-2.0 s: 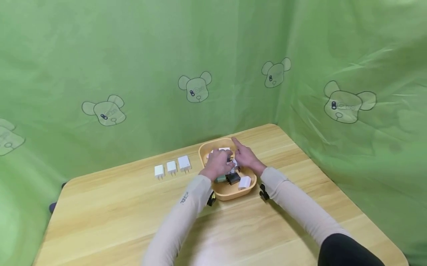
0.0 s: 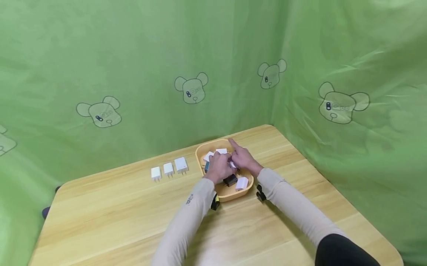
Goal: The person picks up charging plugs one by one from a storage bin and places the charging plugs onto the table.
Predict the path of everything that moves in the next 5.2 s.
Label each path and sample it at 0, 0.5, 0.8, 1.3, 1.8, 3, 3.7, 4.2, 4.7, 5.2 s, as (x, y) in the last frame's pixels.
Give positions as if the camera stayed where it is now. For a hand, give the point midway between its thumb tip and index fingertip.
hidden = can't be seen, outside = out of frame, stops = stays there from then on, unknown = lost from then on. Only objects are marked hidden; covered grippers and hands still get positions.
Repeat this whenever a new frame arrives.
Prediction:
small white charging plug: (233, 164) (229, 161) (225, 159) (213, 157) (200, 156) (151, 164) (142, 173) (142, 175) (142, 175) hidden
left hand: (243, 166) (241, 162) (237, 160) (227, 158) (214, 156) (164, 163) (156, 173) (155, 175) (155, 175) (164, 158)

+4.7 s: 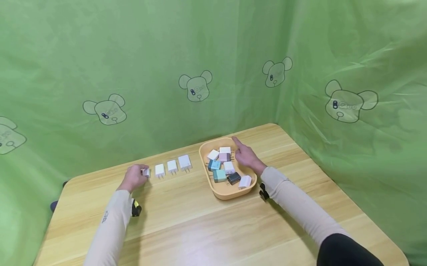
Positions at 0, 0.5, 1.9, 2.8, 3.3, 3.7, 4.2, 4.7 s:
left hand: (159, 172) (167, 156) (255, 181) (256, 181) (257, 181) (251, 178) stops

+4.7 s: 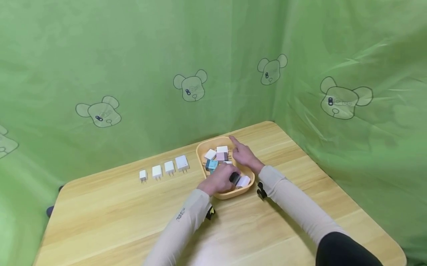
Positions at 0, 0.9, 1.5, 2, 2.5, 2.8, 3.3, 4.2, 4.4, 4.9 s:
black charging plug: (235, 177) (202, 156) (183, 165) (185, 175) (186, 177) stops
left hand: (247, 179) (218, 155) (199, 165) (201, 175) (202, 177) (202, 171) (213, 164) (227, 169) (227, 171) (229, 174)

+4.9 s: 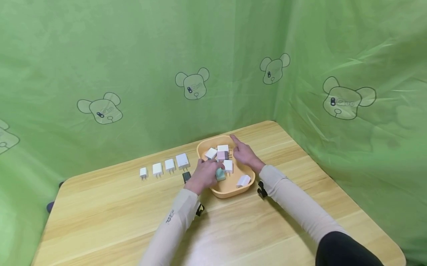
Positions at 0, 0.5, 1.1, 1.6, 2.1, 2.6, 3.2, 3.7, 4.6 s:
mint green charging plug: (220, 174) (222, 177) (223, 178) (223, 178) (223, 176) (215, 163) (194, 159) (175, 164) (170, 177)
left hand: (229, 173) (234, 177) (236, 180) (236, 180) (238, 177) (231, 164) (209, 159) (191, 163) (186, 176)

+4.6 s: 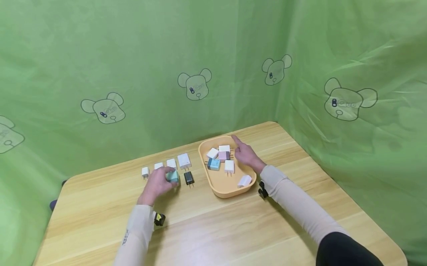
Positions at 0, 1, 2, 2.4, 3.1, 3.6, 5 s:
left hand: (187, 176) (189, 179) (190, 178) (190, 170) (200, 163) (204, 162) (220, 161)

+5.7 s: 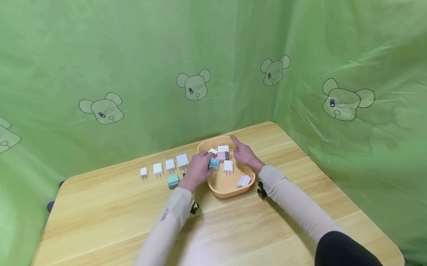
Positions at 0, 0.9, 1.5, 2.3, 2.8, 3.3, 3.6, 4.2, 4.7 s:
blue charging plug: (213, 164) (216, 165) (218, 168) (220, 169) (220, 170) (221, 171) (220, 171) (222, 167) (221, 162)
left hand: (225, 162) (228, 165) (227, 167) (230, 167) (231, 169) (231, 170) (232, 171) (235, 168) (234, 163)

